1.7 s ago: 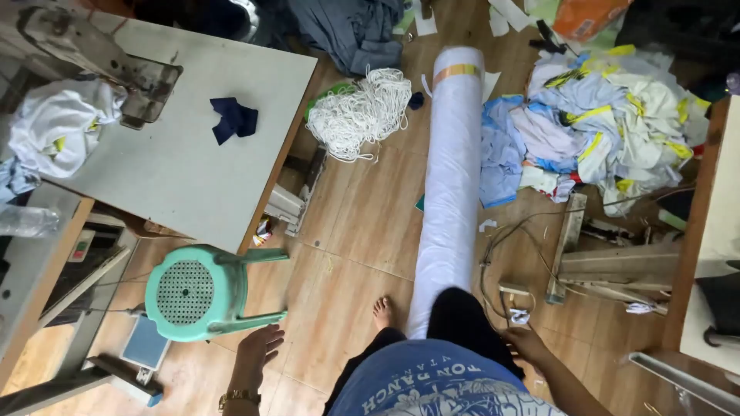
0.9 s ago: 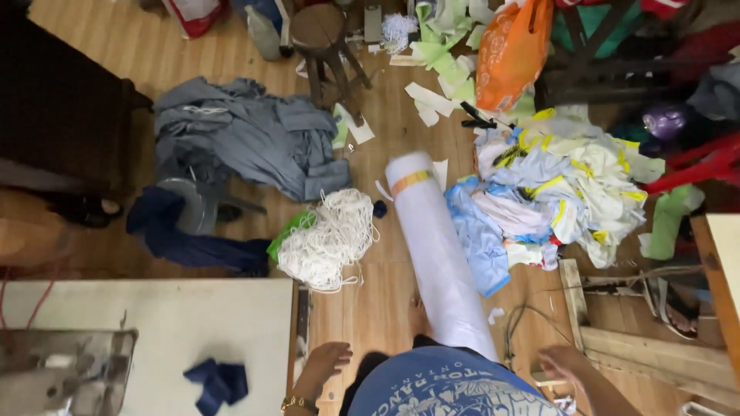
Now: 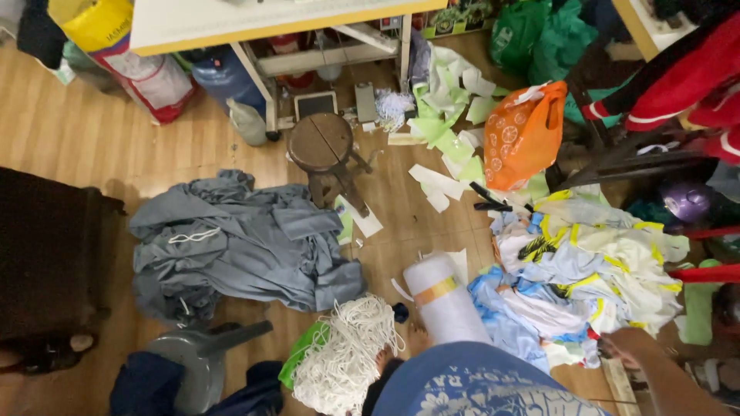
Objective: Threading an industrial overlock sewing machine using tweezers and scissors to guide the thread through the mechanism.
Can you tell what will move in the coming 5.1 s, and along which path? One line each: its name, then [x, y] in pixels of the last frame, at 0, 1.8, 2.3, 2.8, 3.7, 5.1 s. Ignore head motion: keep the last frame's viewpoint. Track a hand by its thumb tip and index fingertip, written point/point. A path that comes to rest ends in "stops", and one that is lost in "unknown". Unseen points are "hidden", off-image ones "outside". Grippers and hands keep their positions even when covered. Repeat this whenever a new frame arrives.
long metal tweezers: hidden outside outside outside [611, 177] outside
left hand: [357, 407]/[354, 392] outside outside outside [627, 180]/[630, 187] outside

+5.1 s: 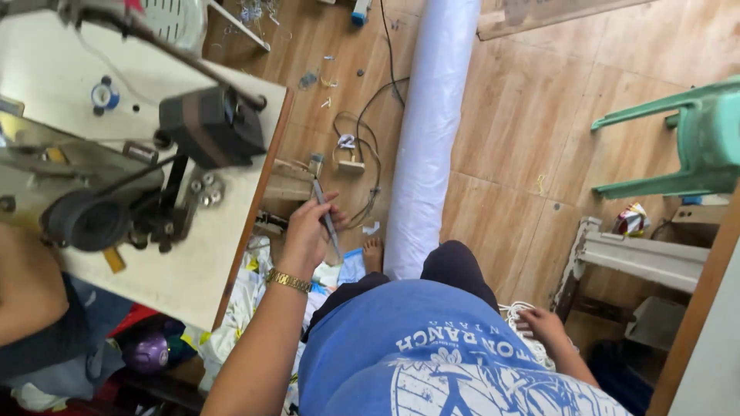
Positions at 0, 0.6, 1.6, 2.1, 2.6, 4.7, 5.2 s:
long metal tweezers: [327, 220] [345, 97] outside outside outside outside outside
left hand: [329, 205]/[337, 192] [334, 99]/[344, 91] outside outside outside outside outside
right hand: [518, 310]/[517, 314] [668, 74]/[673, 79] outside outside outside outside unknown

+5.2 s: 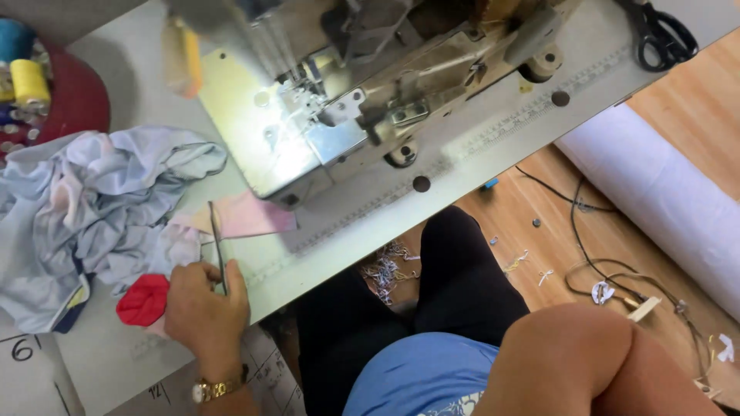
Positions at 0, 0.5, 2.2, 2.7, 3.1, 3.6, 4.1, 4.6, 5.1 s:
long metal tweezers: [217, 246] [221, 250] [206, 267] [223, 265] [437, 294] [517, 188] [466, 123] [415, 102] [411, 102]
left hand: [230, 265]/[219, 280] [234, 267]/[220, 281] [221, 285]/[201, 281] [216, 301]/[214, 301] [376, 314]/[384, 324] [316, 178]/[269, 130] [343, 174]/[293, 114] [336, 158]/[276, 101] [338, 159]/[275, 100]

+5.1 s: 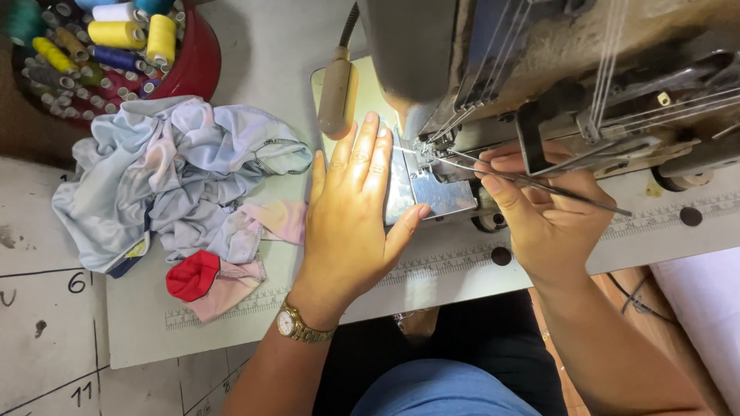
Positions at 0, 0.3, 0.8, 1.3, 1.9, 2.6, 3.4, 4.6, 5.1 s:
long metal tweezers: [534, 183] [534, 180] [519, 161] [534, 207] [560, 236] [540, 249] stops
white thread strands: [407, 150] [407, 150] [420, 158] [434, 195] [425, 187] [423, 259] [424, 248] [423, 251] [413, 246]
left hand: [427, 207]/[386, 129] [427, 206]/[386, 130] [427, 205]/[383, 129] [426, 205]/[364, 130] [444, 226]/[460, 215] [446, 364]/[455, 366] [406, 305]/[419, 275] [412, 282]/[436, 265] [415, 326]/[432, 327]
right hand: [486, 169]/[496, 173] [484, 169]/[492, 167] [491, 166]/[499, 158] [503, 221]/[507, 208] [526, 245]/[533, 228] [539, 237]/[556, 217] [458, 378]/[438, 374] [450, 387]/[438, 384] [465, 293]/[453, 267]

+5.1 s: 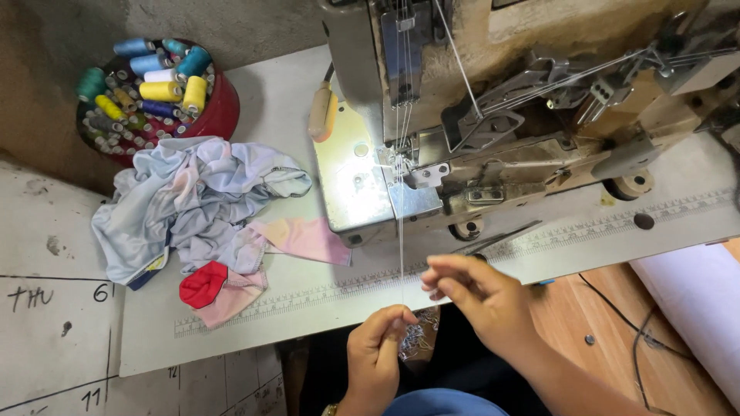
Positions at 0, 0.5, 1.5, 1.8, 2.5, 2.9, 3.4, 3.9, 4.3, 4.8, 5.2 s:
white thread strands: [401, 260] [393, 252] [401, 282] [398, 274] [410, 267] [392, 253] [410, 266] [407, 286] [411, 288] [423, 237] [413, 255]
left hand: [398, 320]/[415, 323] [391, 313]/[406, 322] [397, 357]/[416, 368] [390, 378]/[406, 407] [340, 310]/[365, 286] [392, 306]/[414, 305] [411, 350]/[428, 354] [404, 390]/[415, 400] [412, 387]/[421, 401] [398, 317]/[412, 323] [402, 229]/[420, 211]
right hand: [440, 285]/[429, 264] [413, 257]/[407, 247] [392, 230]/[396, 115] [399, 203]/[430, 84] [404, 375]/[397, 356] [485, 297]/[474, 255] [436, 154]/[457, 86] [455, 139]/[461, 82] [409, 234]/[416, 227] [429, 260]/[424, 256] [432, 308]/[432, 313]

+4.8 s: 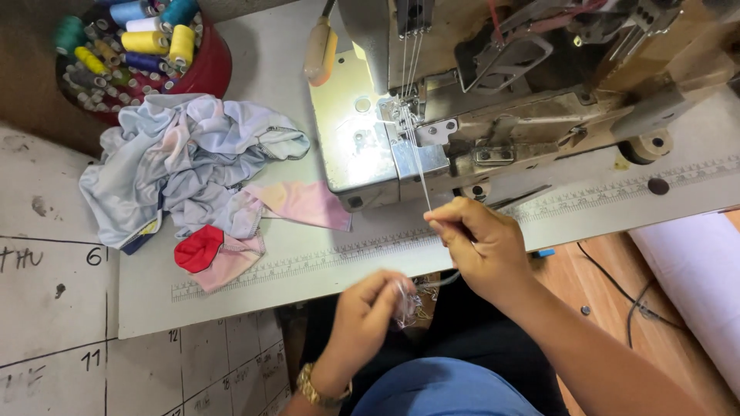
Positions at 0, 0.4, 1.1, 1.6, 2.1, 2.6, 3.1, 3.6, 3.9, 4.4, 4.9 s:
white thread strands: [427, 202] [416, 221] [423, 185] [410, 199] [411, 191] [412, 184] [418, 189] [425, 206] [429, 218] [427, 221] [421, 226]
left hand: [399, 285]/[413, 290] [406, 193]/[424, 175] [426, 239]/[451, 246] [411, 251]/[425, 257] [413, 247]/[429, 251] [411, 246]/[428, 245] [409, 247]/[429, 248] [411, 262]/[432, 266] [431, 302]/[447, 315] [434, 359]/[431, 353] [382, 167]/[378, 166]
right hand: [433, 226]/[428, 221] [435, 275]/[435, 280] [463, 155]/[460, 146] [413, 129]/[409, 139] [414, 133]/[411, 136] [428, 140]/[416, 139] [448, 204]/[436, 205] [450, 222]/[440, 220] [436, 239]/[431, 236] [435, 258]/[430, 255] [429, 258]/[426, 255]

